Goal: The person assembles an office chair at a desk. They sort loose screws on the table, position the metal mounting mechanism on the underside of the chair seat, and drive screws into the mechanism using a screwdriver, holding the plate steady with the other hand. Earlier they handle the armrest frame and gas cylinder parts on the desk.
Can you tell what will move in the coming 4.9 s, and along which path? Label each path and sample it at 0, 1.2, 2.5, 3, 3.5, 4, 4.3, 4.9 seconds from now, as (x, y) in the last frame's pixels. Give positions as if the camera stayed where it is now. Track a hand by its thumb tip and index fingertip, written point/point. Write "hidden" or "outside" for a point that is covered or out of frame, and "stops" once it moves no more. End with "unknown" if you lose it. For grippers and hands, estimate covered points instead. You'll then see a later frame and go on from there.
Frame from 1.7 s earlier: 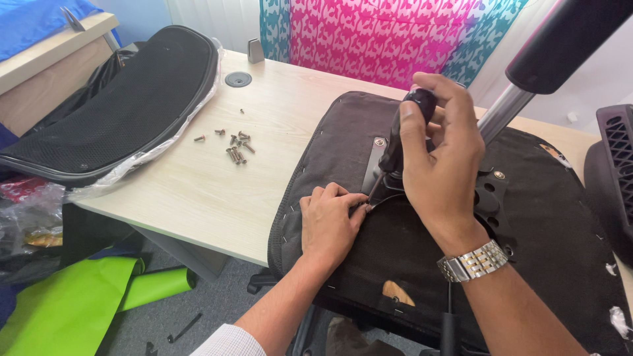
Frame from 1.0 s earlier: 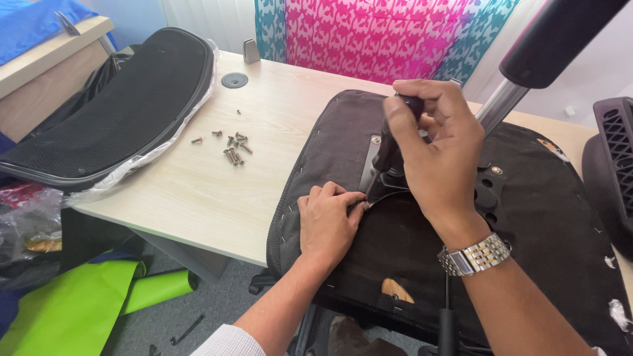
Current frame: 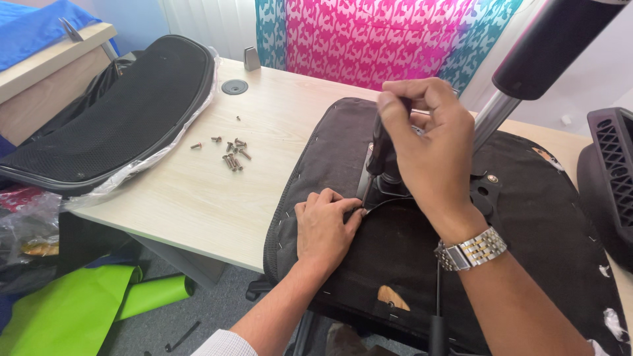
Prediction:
black-handled screwdriver: (381, 150) (389, 148) (384, 151) (388, 150) (395, 163) (394, 150) (381, 151) (384, 150)
right hand: (385, 95)/(386, 87) (392, 98)/(407, 94) (389, 99)/(388, 87) (403, 102)/(394, 90) (424, 100)/(423, 127) (417, 90)/(410, 87) (388, 92)/(383, 95) (388, 104)/(386, 97)

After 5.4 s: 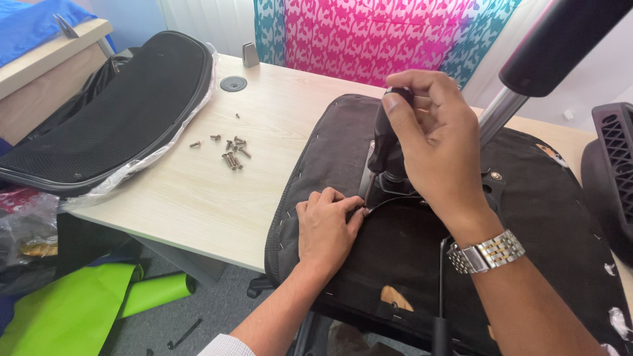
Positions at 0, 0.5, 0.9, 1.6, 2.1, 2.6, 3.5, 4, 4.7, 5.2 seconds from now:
right hand: (388, 100)/(389, 88) (399, 99)/(395, 90) (388, 100)/(389, 88) (387, 99)/(390, 86) (387, 96)/(384, 84) (394, 97)/(399, 81) (390, 98)/(405, 81) (382, 97)/(394, 80) (393, 99)/(398, 90) (386, 100)/(381, 90)

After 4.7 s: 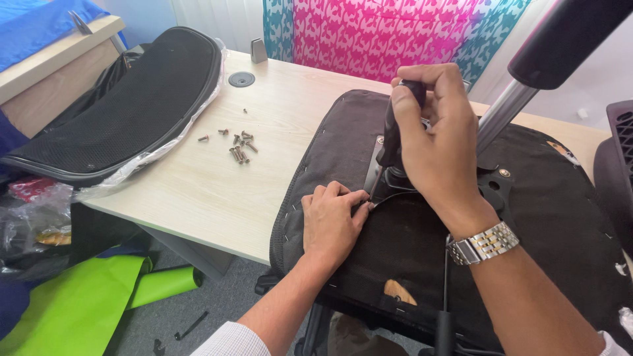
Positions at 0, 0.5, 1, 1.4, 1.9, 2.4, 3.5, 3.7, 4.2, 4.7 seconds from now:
right hand: (399, 91)/(404, 82) (392, 91)/(388, 82) (403, 94)/(395, 78) (387, 89)/(393, 80) (388, 87)/(400, 65) (401, 89)/(404, 72) (386, 95)/(387, 80) (395, 92)/(391, 73) (393, 92)/(386, 69) (378, 100)/(378, 75)

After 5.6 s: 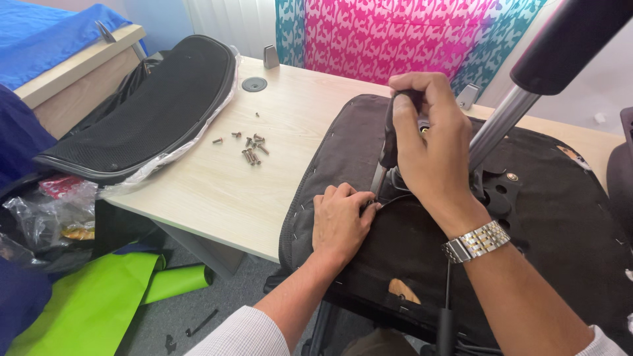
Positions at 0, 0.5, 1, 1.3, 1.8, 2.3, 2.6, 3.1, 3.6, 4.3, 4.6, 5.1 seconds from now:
right hand: (397, 97)/(397, 85) (389, 95)/(384, 81) (379, 97)/(376, 86) (382, 97)/(389, 85) (385, 98)/(389, 84) (384, 98)/(386, 82) (382, 101)/(387, 85) (377, 103)/(383, 88) (370, 96)/(382, 82) (364, 93)/(374, 80) (381, 88)/(374, 85) (373, 92)/(369, 84)

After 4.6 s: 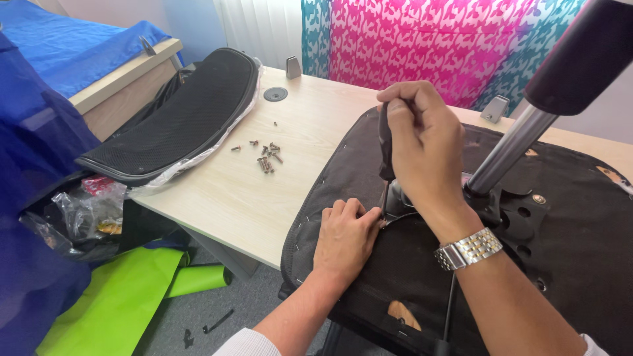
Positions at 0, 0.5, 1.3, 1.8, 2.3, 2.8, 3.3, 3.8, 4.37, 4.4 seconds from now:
right hand: (389, 102)/(383, 98) (380, 105)/(377, 97) (385, 105)/(376, 98) (379, 106)/(382, 97) (379, 105)/(389, 98) (377, 103)/(380, 94) (361, 110)/(382, 99) (369, 109)/(379, 96) (367, 108)/(370, 97) (370, 109)/(371, 98)

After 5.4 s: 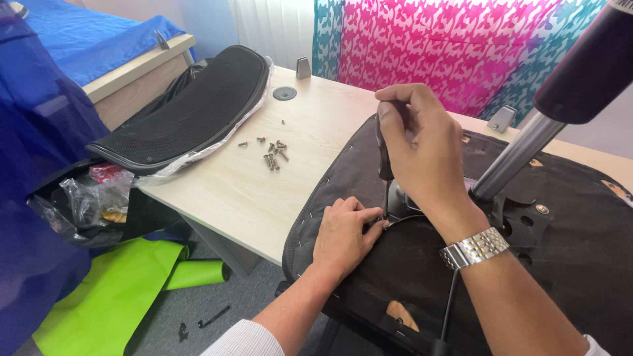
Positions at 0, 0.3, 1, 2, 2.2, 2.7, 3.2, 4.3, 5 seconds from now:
right hand: (381, 106)/(381, 100) (369, 111)/(379, 101) (385, 109)/(388, 100) (386, 108)/(384, 100) (390, 108)/(388, 100) (389, 105)/(391, 99) (394, 103)/(391, 99) (392, 106)/(384, 98) (382, 108)/(400, 100)

